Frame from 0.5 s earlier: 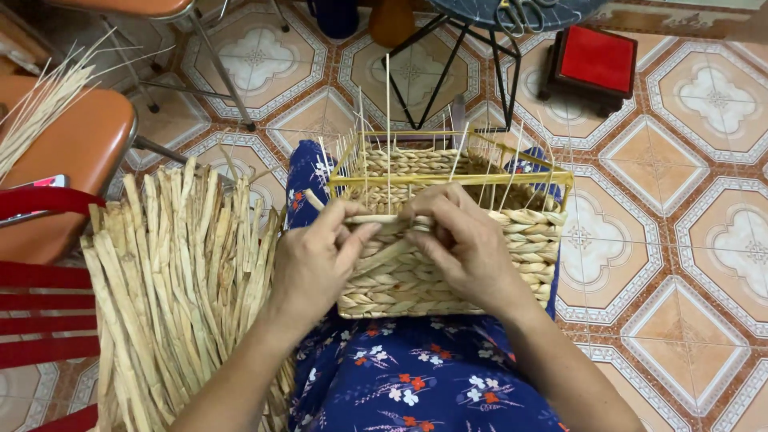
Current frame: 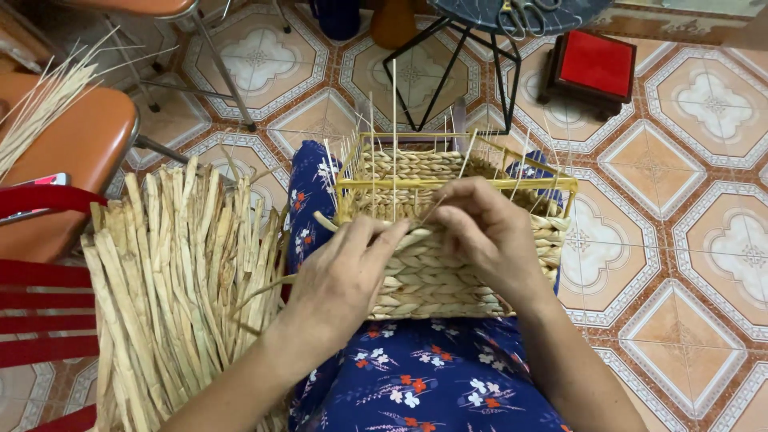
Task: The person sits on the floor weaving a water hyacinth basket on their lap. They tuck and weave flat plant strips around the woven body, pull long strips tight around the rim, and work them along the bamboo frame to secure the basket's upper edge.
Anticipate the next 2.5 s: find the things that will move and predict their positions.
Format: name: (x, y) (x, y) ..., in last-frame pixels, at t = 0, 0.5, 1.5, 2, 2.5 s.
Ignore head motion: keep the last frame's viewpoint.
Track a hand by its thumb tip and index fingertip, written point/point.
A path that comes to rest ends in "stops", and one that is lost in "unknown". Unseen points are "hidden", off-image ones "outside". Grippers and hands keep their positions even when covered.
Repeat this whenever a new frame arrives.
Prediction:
long water hyacinth strip: (276, 284) (282, 137) (209, 289) (251, 301) (274, 237)
short water hyacinth strip: (336, 228) (388, 227) (364, 226) (345, 220) (357, 199)
left hand: (380, 261)/(400, 219) (388, 243)/(376, 225) (355, 251)/(344, 212) (334, 235)/(350, 216) (374, 240)/(377, 225)
right hand: (445, 210)/(440, 204) (414, 214)/(420, 203) (400, 210)/(408, 201) (380, 226)/(382, 211) (388, 207)/(387, 200)

